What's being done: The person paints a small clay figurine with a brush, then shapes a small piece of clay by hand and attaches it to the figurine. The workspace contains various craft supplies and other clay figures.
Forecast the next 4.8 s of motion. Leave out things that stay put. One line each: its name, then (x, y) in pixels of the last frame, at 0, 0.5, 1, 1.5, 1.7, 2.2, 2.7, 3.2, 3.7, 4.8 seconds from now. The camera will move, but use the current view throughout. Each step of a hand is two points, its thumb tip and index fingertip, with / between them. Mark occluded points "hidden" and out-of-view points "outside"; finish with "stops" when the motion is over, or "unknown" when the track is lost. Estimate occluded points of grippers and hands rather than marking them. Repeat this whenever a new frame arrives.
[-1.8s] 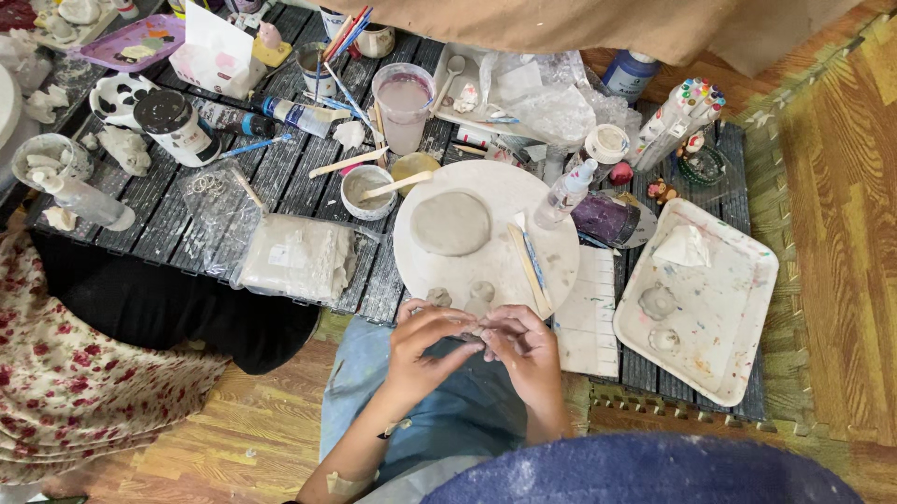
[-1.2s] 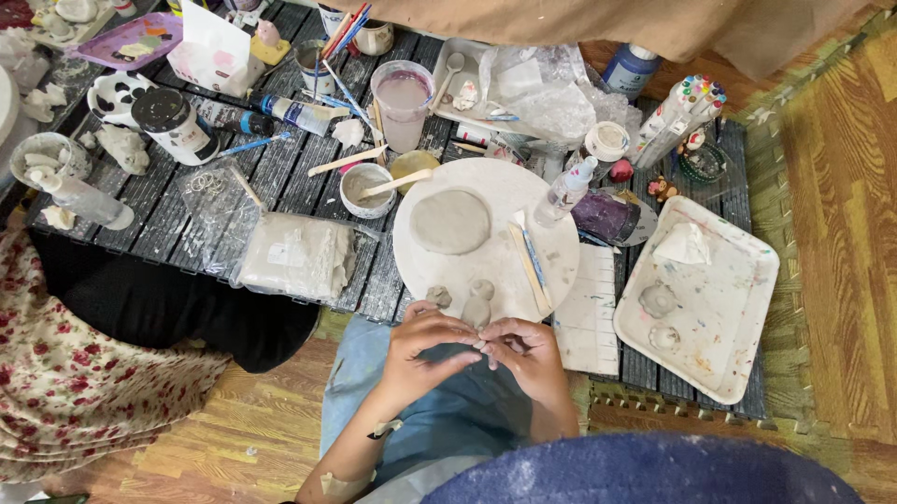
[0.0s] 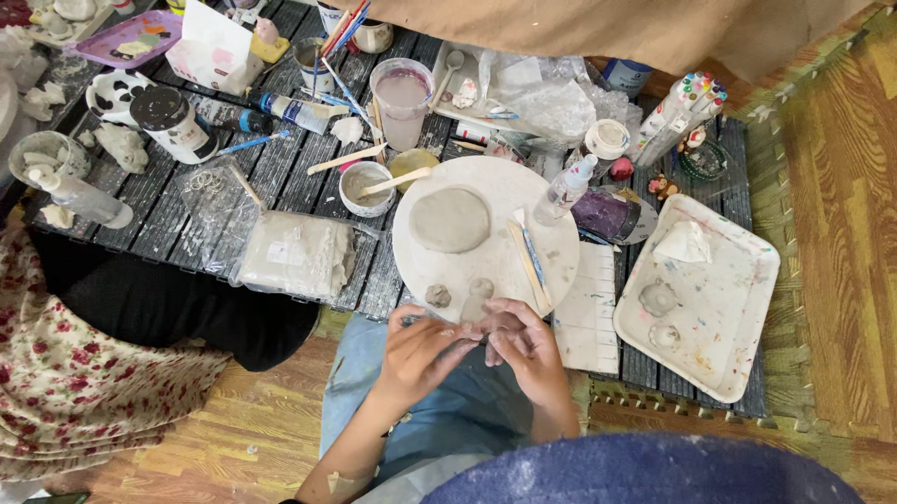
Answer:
small strip of gray clay: (475, 330) (470, 329) (477, 338) (476, 336) (479, 332) (478, 333) (486, 290) (479, 290) hidden hidden
left hand: (472, 347)/(461, 332) (476, 350)/(457, 321) (473, 350)/(460, 309) (471, 347)/(465, 312) (468, 348)/(463, 306) (475, 347)/(462, 308) (484, 346)/(478, 265) (485, 341)/(474, 270) (478, 341)/(469, 283) (482, 344)/(469, 286)
right hand: (490, 336)/(489, 305) (490, 338)/(491, 319) (489, 343)/(492, 337) (490, 340)/(492, 333) (492, 337)/(494, 329) (486, 340)/(486, 327) (497, 299)/(499, 290) (489, 298)/(492, 286) (491, 306)/(494, 288) (484, 298)/(480, 278)

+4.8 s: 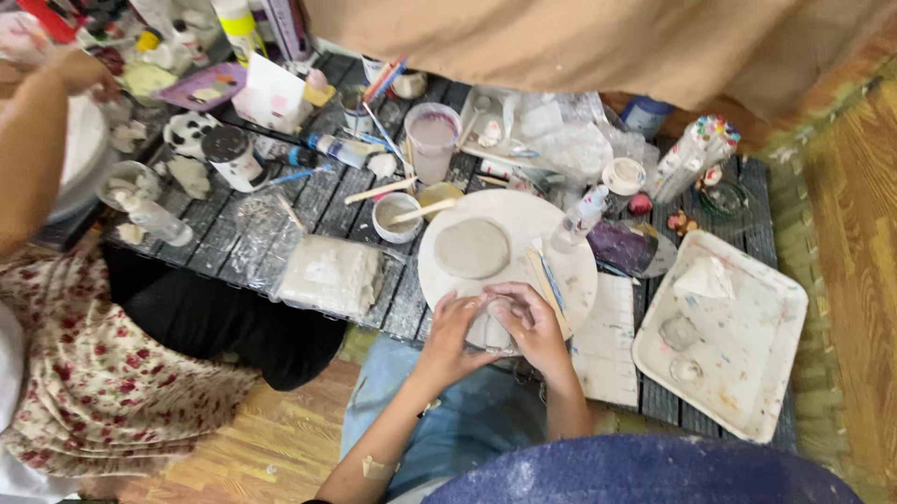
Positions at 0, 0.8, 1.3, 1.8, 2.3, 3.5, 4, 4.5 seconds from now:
right hand: (498, 312)/(495, 292) (497, 314)/(495, 305) (497, 317)/(495, 308) (500, 320)/(511, 306) (496, 322)/(506, 309) (494, 323)/(506, 299) (498, 325)/(503, 299) (498, 329)/(501, 305)

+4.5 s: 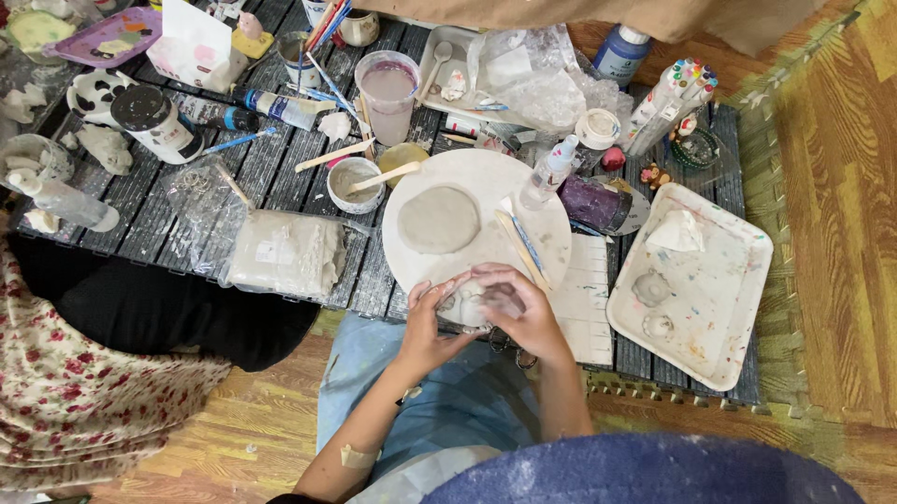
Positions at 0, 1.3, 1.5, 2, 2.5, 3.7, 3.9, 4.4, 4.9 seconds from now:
left hand: (483, 333)/(451, 283) (481, 326)/(449, 276) (486, 332)/(453, 271) (475, 337)/(459, 276) (475, 327)/(458, 285) (477, 330)/(446, 268) stops
right hand: (480, 310)/(482, 284) (475, 296)/(480, 258) (473, 291)/(479, 255) (492, 282)/(479, 272) (500, 282)/(486, 273) (475, 300)/(485, 261) (480, 304)/(490, 272) (478, 297)/(482, 289) (477, 297)/(481, 288)

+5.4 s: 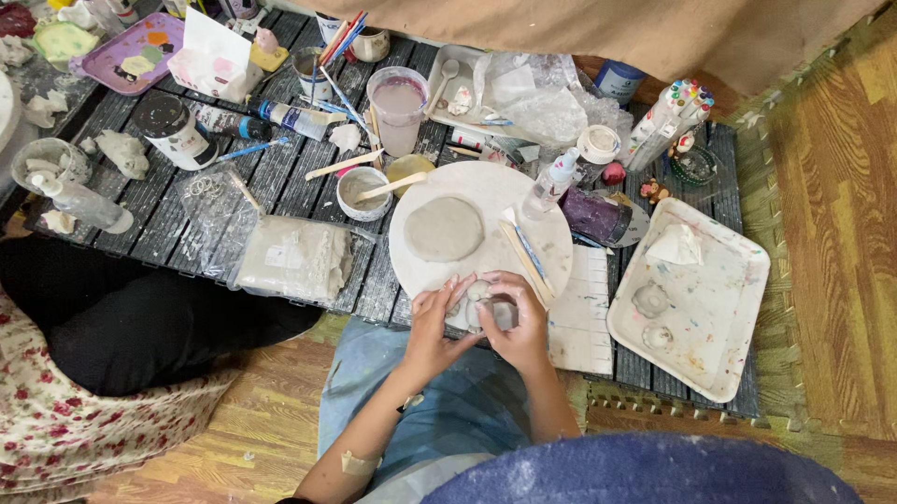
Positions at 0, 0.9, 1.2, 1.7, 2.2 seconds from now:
gray clay figurine: (476, 304) (456, 290) (422, 268) (361, 254) (359, 260)
blue-handled paintbrush: (526, 245) (526, 245) (506, 234) (420, 103) (432, 88)
left hand: (481, 335)/(453, 277) (472, 317)/(447, 261) (445, 293)/(405, 234) (386, 280)/(325, 223) (387, 287)/(316, 235)
right hand: (480, 305)/(492, 290) (536, 283)/(550, 276) (489, 237)/(497, 229) (411, 107)/(410, 106) (448, 76)/(446, 78)

